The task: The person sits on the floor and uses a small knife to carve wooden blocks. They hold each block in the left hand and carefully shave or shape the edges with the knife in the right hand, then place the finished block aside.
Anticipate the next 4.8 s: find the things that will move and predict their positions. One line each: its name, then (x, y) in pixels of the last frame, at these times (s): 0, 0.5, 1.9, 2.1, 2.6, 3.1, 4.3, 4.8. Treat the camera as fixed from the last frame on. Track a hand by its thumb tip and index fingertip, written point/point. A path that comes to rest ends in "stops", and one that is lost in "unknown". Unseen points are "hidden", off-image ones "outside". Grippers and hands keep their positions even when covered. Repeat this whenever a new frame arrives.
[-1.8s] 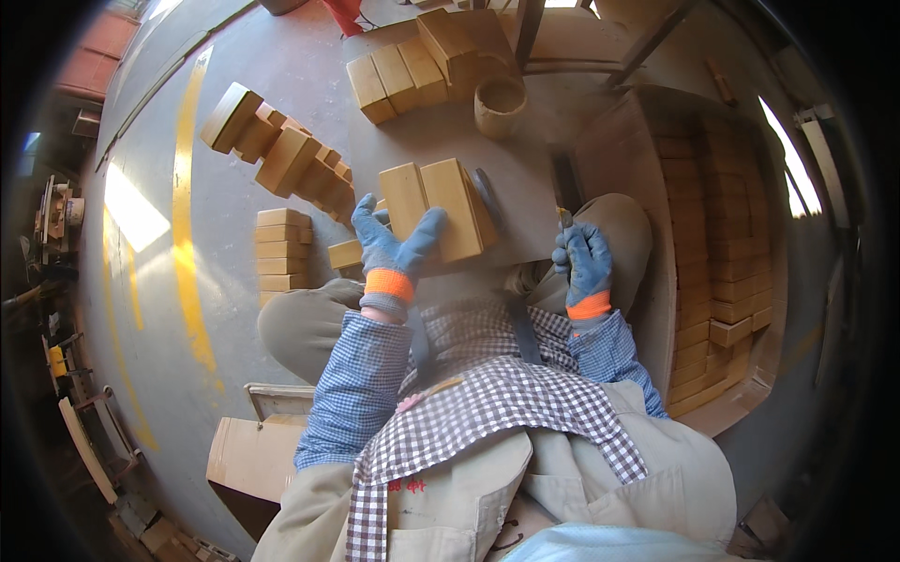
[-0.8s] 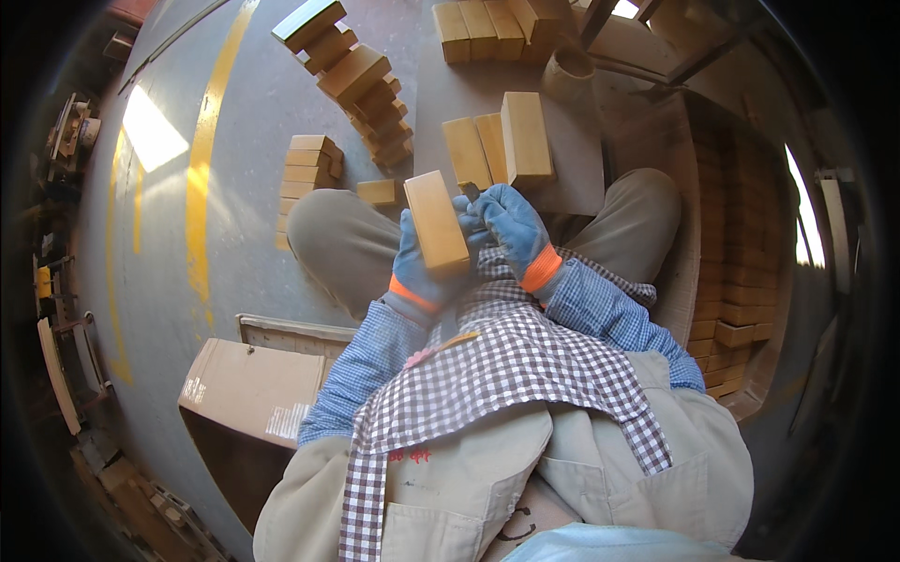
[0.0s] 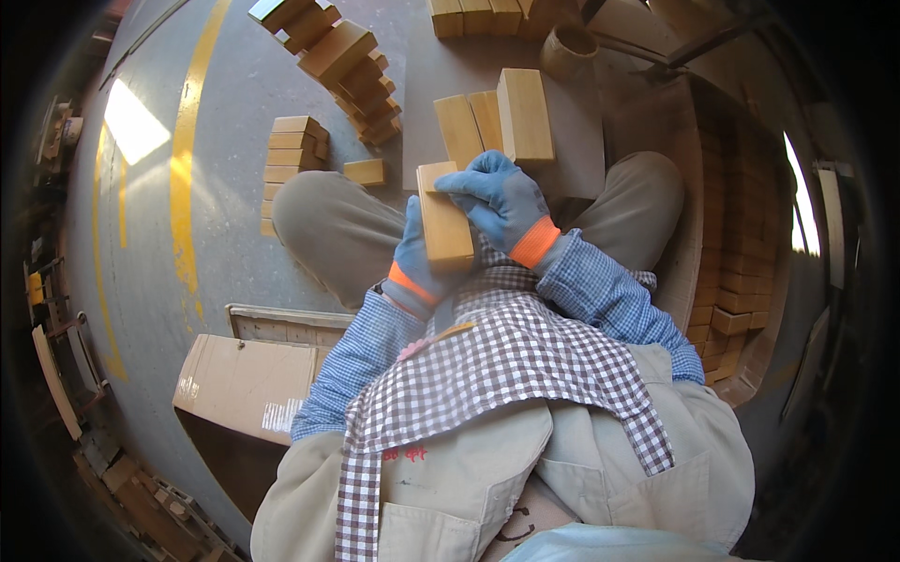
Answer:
small flat-bladed knife: (439, 191) (442, 217) (446, 188) (447, 204) (449, 244) (466, 223) (491, 190) (481, 189)
left hand: (412, 202)/(456, 198) (412, 200)/(457, 200) (414, 201)/(457, 200) (417, 201)/(459, 202) (412, 203)/(463, 204) (407, 200)/(456, 200) (410, 204)/(445, 192) (481, 250)/(471, 209)
right hand: (458, 199)/(445, 188) (458, 222)/(445, 214) (470, 196)/(454, 182) (476, 208)/(453, 197) (482, 241)/(455, 234) (486, 230)/(473, 222) (503, 194)/(489, 197) (495, 199)/(482, 197)

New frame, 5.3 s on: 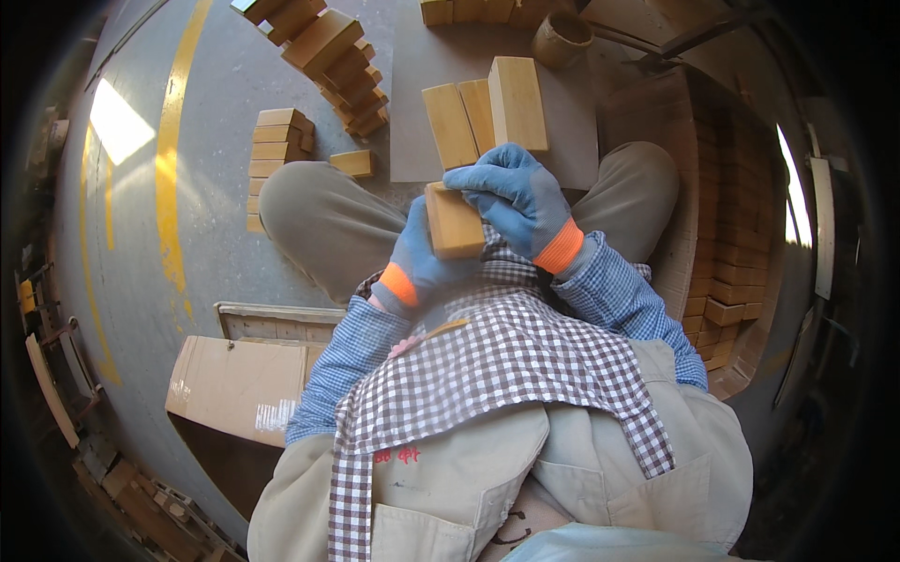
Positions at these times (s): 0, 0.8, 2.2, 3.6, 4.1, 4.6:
small flat-bladed knife: (453, 185) (456, 229) (462, 205) (484, 173) (467, 169) (473, 172)
left hand: (480, 249)/(469, 202) (479, 245)/(474, 210) (493, 263)/(461, 200) (430, 239)/(416, 165) (385, 194)/(446, 178) (444, 219)/(448, 185)
right hand: (474, 195)/(457, 179) (483, 236)/(463, 220) (485, 212)/(475, 202) (491, 182)/(477, 189) (472, 183)/(464, 188) (481, 183)/(467, 186)

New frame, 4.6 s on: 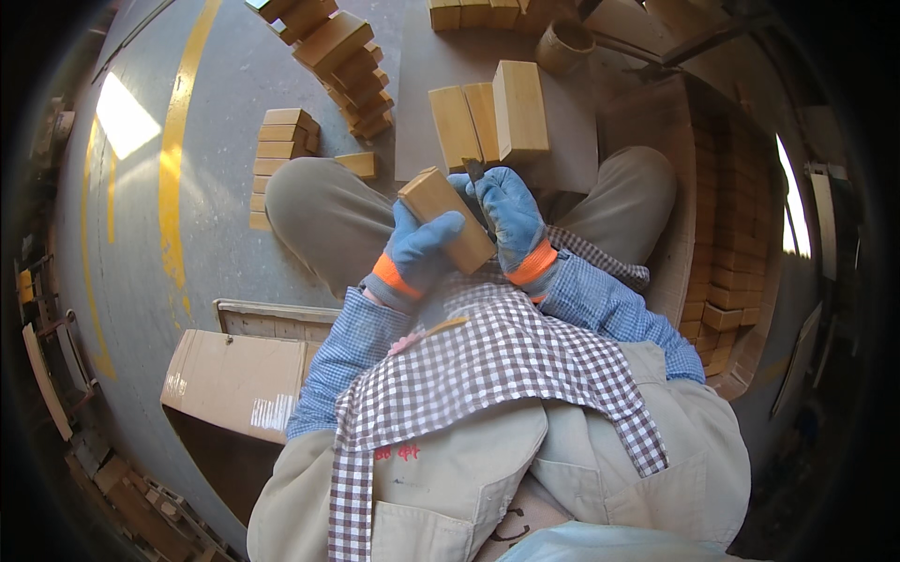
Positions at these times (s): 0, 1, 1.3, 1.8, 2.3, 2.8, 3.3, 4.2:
rectangular wooden block: (447, 221) (442, 211) (452, 219) (462, 226) (464, 226) (461, 223) (462, 236) (349, 182)
small flat-bladed knife: (475, 173) (479, 180) (473, 185) (459, 191) (457, 181) (454, 171) (421, 125) (665, 128)
left hand: (446, 216)/(451, 186) (472, 249)/(435, 182) (478, 259)/(449, 188) (483, 266)/(460, 189) (484, 267)/(461, 190) (484, 268)/(460, 190) (474, 268)/(452, 188) (365, 193)/(329, 187)
right hand: (483, 184)/(470, 187) (492, 189)/(478, 193) (491, 195)/(482, 187) (482, 208)/(470, 189) (477, 208)/(472, 188) (474, 193)/(467, 170) (447, 144)/(432, 110) (668, 146)/(662, 119)

